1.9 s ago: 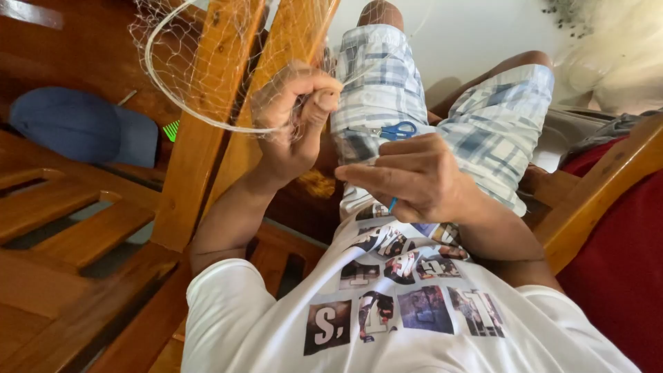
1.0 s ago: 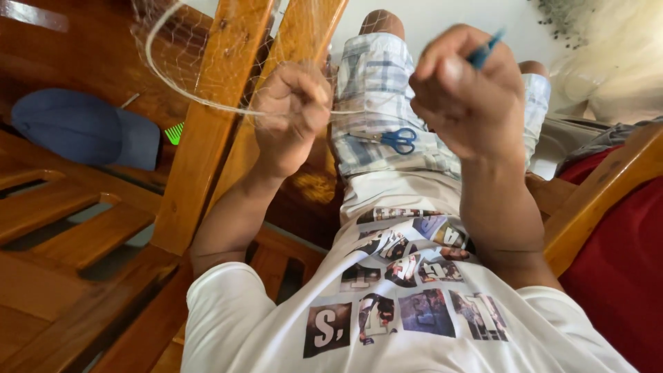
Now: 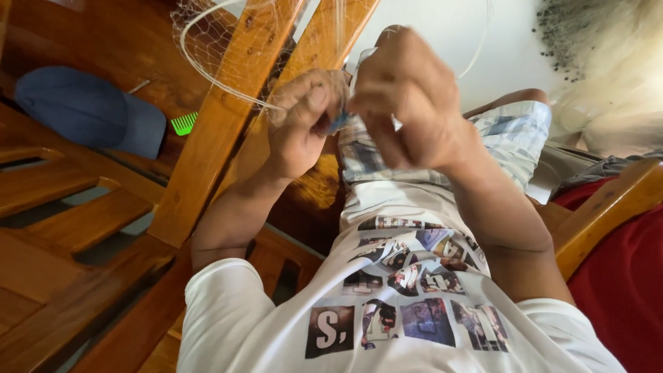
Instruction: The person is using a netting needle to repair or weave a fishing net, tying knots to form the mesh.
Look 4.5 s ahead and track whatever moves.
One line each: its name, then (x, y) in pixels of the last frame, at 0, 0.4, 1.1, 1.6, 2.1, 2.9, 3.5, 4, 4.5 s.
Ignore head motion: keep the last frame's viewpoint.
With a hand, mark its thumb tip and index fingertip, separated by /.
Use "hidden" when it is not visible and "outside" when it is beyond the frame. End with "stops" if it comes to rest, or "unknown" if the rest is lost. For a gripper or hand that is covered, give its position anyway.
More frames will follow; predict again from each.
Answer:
blue netting needle: (341, 120) (357, 93) (346, 113) (358, 174) (367, 221) (426, 123) (427, 124) (437, 123) (389, 100)
fishing net with white edge cord: (247, 54) (246, 57) (250, 42) (244, 50) (261, 55) (266, 55) (271, 37) (278, 35) (262, 72)
left hand: (321, 99)/(316, 124) (319, 100)/(324, 117) (326, 119)/(320, 128) (323, 122)/(318, 126) (344, 102)/(329, 122) (304, 72)/(322, 81) (288, 53)/(313, 102) (360, 108)/(330, 117) (367, 135)/(373, 147)
right hand: (377, 83)/(362, 105) (400, 65)/(371, 70) (305, 117)/(318, 120) (387, 159)/(384, 189) (351, 195)/(338, 179) (433, 108)/(410, 101) (438, 108)/(408, 94) (445, 114)/(418, 99) (403, 94)/(387, 75)

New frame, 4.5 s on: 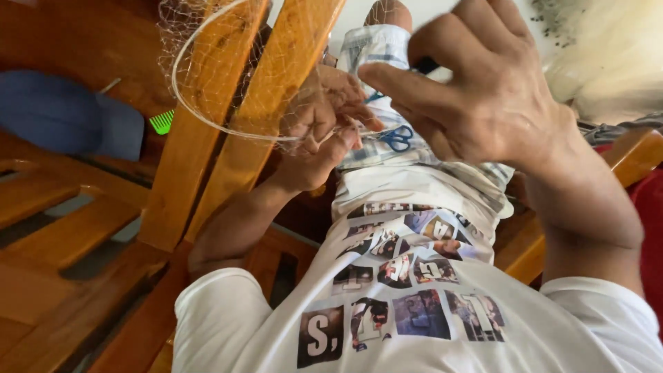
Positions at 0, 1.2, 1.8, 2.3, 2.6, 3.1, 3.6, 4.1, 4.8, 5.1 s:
blue netting needle: (377, 95) hidden (337, 89) (345, 109) (368, 87) (417, 41) hidden hidden (391, 177) (376, 148)
fishing net with white edge cord: (238, 70) (219, 68) (214, 58) (216, 63) (222, 69) (214, 73) (209, 82) (210, 82) (211, 84) (219, 72)
left hand: (356, 131)/(363, 142) (357, 120)/(312, 108) (310, 82)/(344, 92) (321, 84)/(350, 100) (352, 101)/(337, 109) (347, 101)/(314, 106) (326, 103)/(310, 106) (327, 103)/(327, 100) (327, 117)/(307, 114) (346, 109)/(315, 117)
right hand: (392, 88)/(373, 68) (317, 299)/(325, 303) (353, 77)/(360, 75) (354, 99)/(362, 94) (503, 80)/(470, 87) (383, 71)/(373, 69) (378, 15)/(366, 19) (382, 12)/(433, 36) (370, 190)/(367, 155) (376, 136)/(383, 122)

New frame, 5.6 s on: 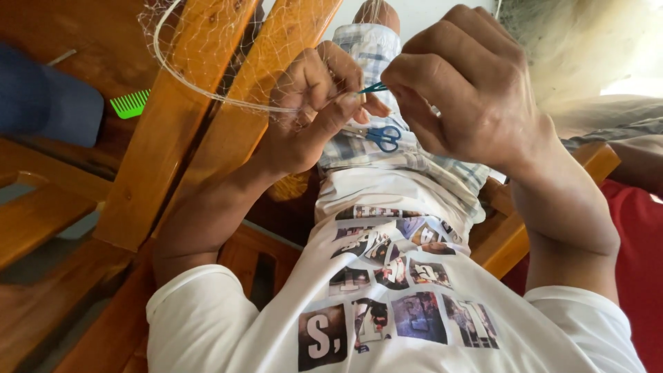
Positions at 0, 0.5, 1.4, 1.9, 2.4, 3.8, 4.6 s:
blue netting needle: (375, 88) (359, 85) (416, 44) (485, 19) (433, 39) (398, 79) (400, 133)
fishing net with white edge cord: (226, 54) (221, 42) (223, 40) (239, 35) (246, 31) (250, 40) (233, 41)
left hand: (351, 99)/(326, 106) (341, 95)/(316, 96) (342, 97)/(318, 109) (355, 107)/(325, 122) (355, 101)/(337, 112) (383, 153)/(325, 122) (366, 100)/(326, 103)
right hand: (397, 67)/(397, 75) (382, 79)/(371, 64) (381, 15)/(423, 34) (426, 55)/(456, 8) (446, 10)/(440, 41) (389, 80)/(393, 78) (423, 179)/(437, 165)

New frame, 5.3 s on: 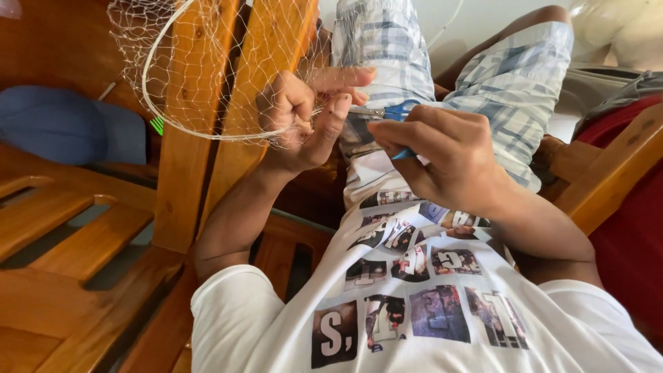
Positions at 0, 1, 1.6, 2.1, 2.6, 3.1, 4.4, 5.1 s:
blue netting needle: (402, 154) (338, 61) (316, 60) (358, 94) (394, 124) (380, 65) hidden hidden
fishing net with white edge cord: (207, 70) (186, 55) (181, 33) (170, 33) (180, 33) (199, 29) (175, 31) (171, 38)
left hand: (347, 103)/(315, 112) (304, 72)/(299, 106) (295, 77)/(283, 97) (282, 59)/(277, 89) (314, 80)/(294, 100) (343, 87)/(299, 92) (309, 73)/(297, 107) (302, 69)/(301, 103)
right hand: (386, 139)/(376, 128) (345, 38)/(341, 22) (307, 80)/(283, 65) (292, 221)/(289, 230) (366, 136)/(354, 137) (389, 41)/(389, 61) (456, 159)/(459, 155) (336, 68)/(350, 62)

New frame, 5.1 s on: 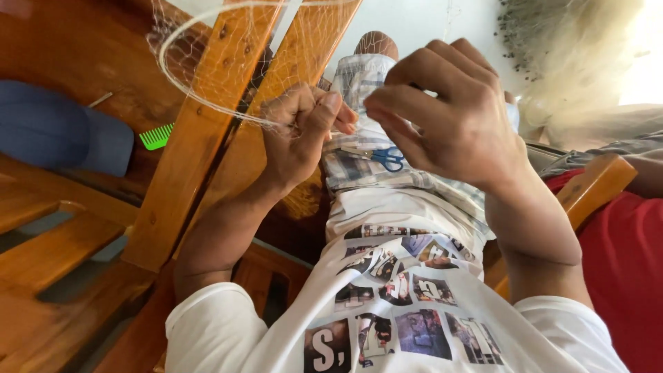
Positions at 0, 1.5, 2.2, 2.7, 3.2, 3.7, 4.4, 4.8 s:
blue netting needle: hidden (446, 64) (411, 112) (396, 92) (364, 122) (366, 103) (369, 83) (406, 60)
fishing net with white edge cord: (228, 62) (232, 93) (242, 79) (239, 78) (239, 80) (231, 83) (265, 62) (284, 65)
left hand: (332, 103)/(323, 131) (366, 113)/(324, 128) (363, 120)/(327, 124) (362, 118)/(325, 123) (360, 127)/(327, 127) (351, 121)/(323, 128) (348, 123)/(312, 127) (341, 119)/(306, 123)
right hand: (367, 105)/(377, 102) (399, 67)/(379, 77) (404, 108)/(402, 107) (406, 80)/(410, 86) (369, 120)/(358, 104) (427, 104)/(448, 96) (367, 89)/(351, 74) (406, 69)/(386, 56)

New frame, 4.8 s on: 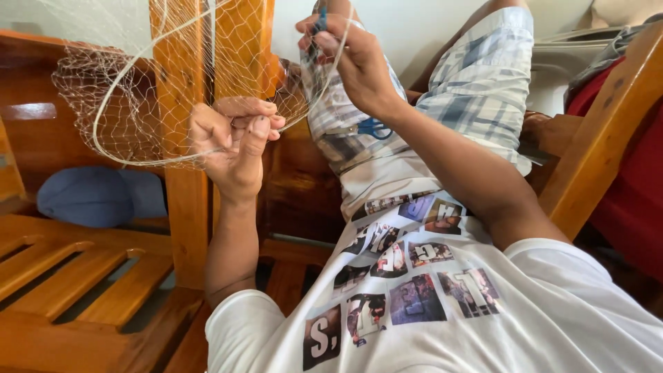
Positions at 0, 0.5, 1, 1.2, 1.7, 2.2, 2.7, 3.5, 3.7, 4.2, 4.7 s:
blue netting needle: (320, 25) outside (392, 187) (272, 95) (253, 126) (285, 98) (333, 56) (306, 68) (301, 71) (310, 63) (282, 68)
fishing net with white edge cord: (186, 91) (159, 96) (131, 127) (133, 133) (141, 138) (130, 151) (130, 154) (149, 120) (138, 112) (138, 100) (141, 102)
left hand: (260, 120)/(229, 136) (254, 113)/(229, 133) (251, 115)/(234, 138) (252, 115)/(233, 140) (258, 127)/(241, 142) (240, 127)/(217, 154) (252, 125)/(225, 142) (268, 116)/(238, 95) (242, 111)/(247, 117) (256, 145)/(246, 133) (267, 119)/(239, 132)
right hand: (321, 36)/(301, 29) (399, 15)/outside (351, 151)/(351, 165) (274, 98)/(269, 88) (263, 127)/(247, 109) (299, 198)/(288, 209) (285, 81)/(282, 79) unknown

